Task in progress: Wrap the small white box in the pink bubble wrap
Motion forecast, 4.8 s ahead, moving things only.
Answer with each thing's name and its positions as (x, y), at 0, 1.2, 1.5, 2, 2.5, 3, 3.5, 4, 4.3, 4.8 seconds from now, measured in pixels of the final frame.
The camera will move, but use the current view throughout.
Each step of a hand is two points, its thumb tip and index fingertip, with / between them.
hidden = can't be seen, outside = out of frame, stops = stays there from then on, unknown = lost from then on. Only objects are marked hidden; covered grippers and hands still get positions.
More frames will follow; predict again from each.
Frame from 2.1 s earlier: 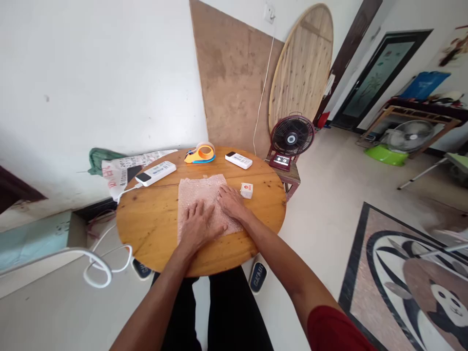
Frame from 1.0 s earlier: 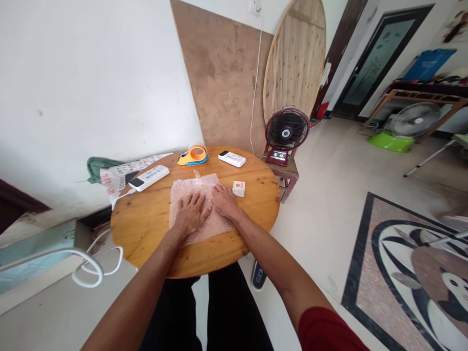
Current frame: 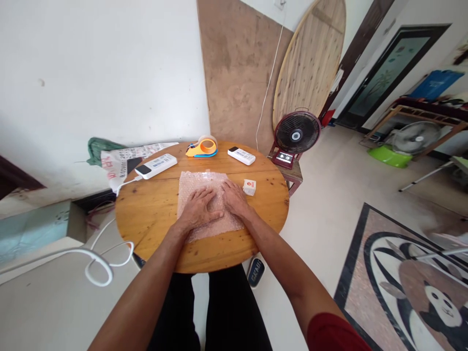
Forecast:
small white box: (249, 187) (249, 187) (249, 187) (242, 180) (199, 198) (218, 194) (213, 198) (209, 201) stops
left hand: (222, 213)/(216, 192) (222, 214)/(215, 189) (223, 213)/(216, 188) (223, 214)/(217, 188) (219, 205)/(213, 189) (204, 202)/(199, 180) (197, 195)/(194, 183) (196, 199)/(196, 184) (196, 201)/(197, 185) (202, 198)/(201, 187)
right hand: (225, 193)/(221, 187) (240, 181)/(236, 173) (250, 192)/(252, 176) (241, 188)/(241, 182) (196, 207)/(196, 192) (215, 202)/(217, 189) (215, 205)/(214, 189) (213, 208)/(210, 190) stops

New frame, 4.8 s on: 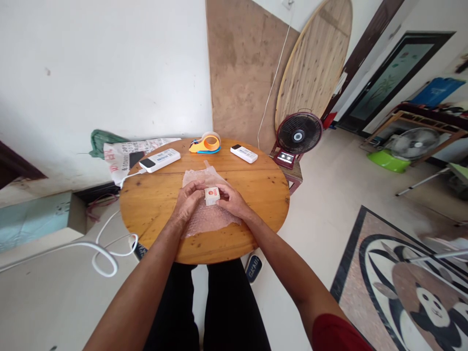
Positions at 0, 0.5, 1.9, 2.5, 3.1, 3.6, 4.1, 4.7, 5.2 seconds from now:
pink bubble wrap sheet: (207, 206) (207, 206) (207, 206) (223, 203) (227, 191) (221, 188) stops
left hand: (206, 193)/(205, 182) (207, 193)/(207, 184) (205, 191)/(205, 184) (209, 228)/(210, 229) (204, 199)/(203, 202) (208, 194)/(205, 191) (208, 194)/(202, 194) (213, 192)/(206, 194) (209, 192)/(205, 196)
right hand: (216, 203)/(213, 187) (216, 203)/(211, 188) (223, 188)/(221, 179) (228, 183)/(227, 178) (223, 191)/(219, 184) (218, 204)/(215, 185) (224, 194)/(221, 191) (222, 192)/(220, 190) (223, 191)/(223, 194)

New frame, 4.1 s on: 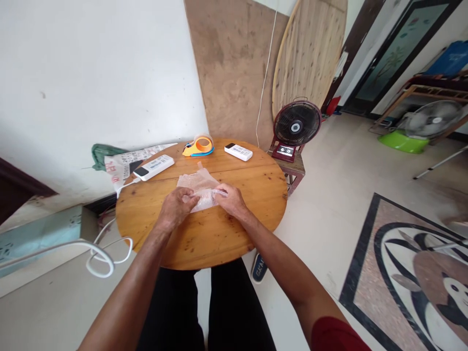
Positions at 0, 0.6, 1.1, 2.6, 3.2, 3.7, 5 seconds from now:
left hand: (198, 197)/(194, 197) (203, 195)/(196, 198) (199, 195)/(197, 200) (202, 199)/(208, 192) (200, 196)/(205, 189) (183, 197)/(180, 195) (192, 200)/(187, 203)
right hand: (216, 196)/(213, 193) (213, 194)/(212, 192) (213, 193)/(215, 196) (216, 190)/(216, 191) (205, 203)/(202, 199) stops

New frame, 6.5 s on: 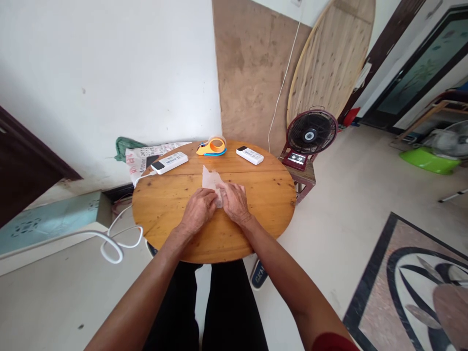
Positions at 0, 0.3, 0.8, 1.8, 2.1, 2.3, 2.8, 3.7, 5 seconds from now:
right hand: (225, 195)/(218, 187) (229, 194)/(230, 183) (234, 193)/(237, 186) (232, 195)/(233, 195) (230, 197)/(232, 199) (234, 195)/(233, 198) (235, 193)/(233, 186) (219, 189)/(218, 180) (222, 193)/(214, 188)

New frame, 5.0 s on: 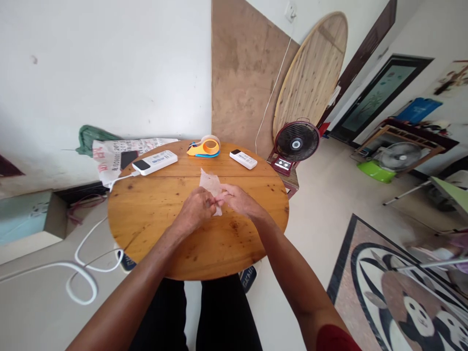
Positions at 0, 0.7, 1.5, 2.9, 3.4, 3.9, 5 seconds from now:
pink bubble wrap sheet: (211, 192) (211, 191) (213, 191) (211, 190) (211, 188) (209, 190) (211, 208)
left hand: (212, 205)/(213, 207) (211, 206)/(212, 206) (211, 204)/(213, 205) (212, 203)/(216, 201) (212, 204)/(216, 200) (212, 204)/(213, 199) (206, 212)/(208, 205)
right hand: (223, 200)/(214, 194) (217, 177)/(217, 180) (216, 179)/(211, 181) (210, 182)/(213, 186) (209, 181)/(209, 179) (209, 186)/(213, 185) (218, 209)/(208, 206)

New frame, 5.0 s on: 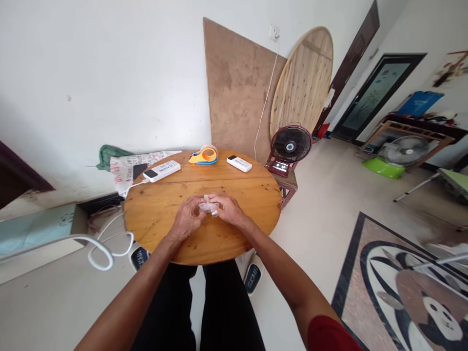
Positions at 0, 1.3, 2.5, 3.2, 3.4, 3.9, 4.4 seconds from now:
left hand: (205, 209)/(206, 203) (203, 211)/(207, 204) (208, 195)/(207, 196) (207, 196)/(207, 194) stops
right hand: (215, 206)/(206, 204) (217, 215)/(207, 201) (206, 201)/(208, 201) (205, 201)/(203, 198) (205, 200)/(203, 196) (205, 197)/(203, 195) (205, 197)/(201, 193)

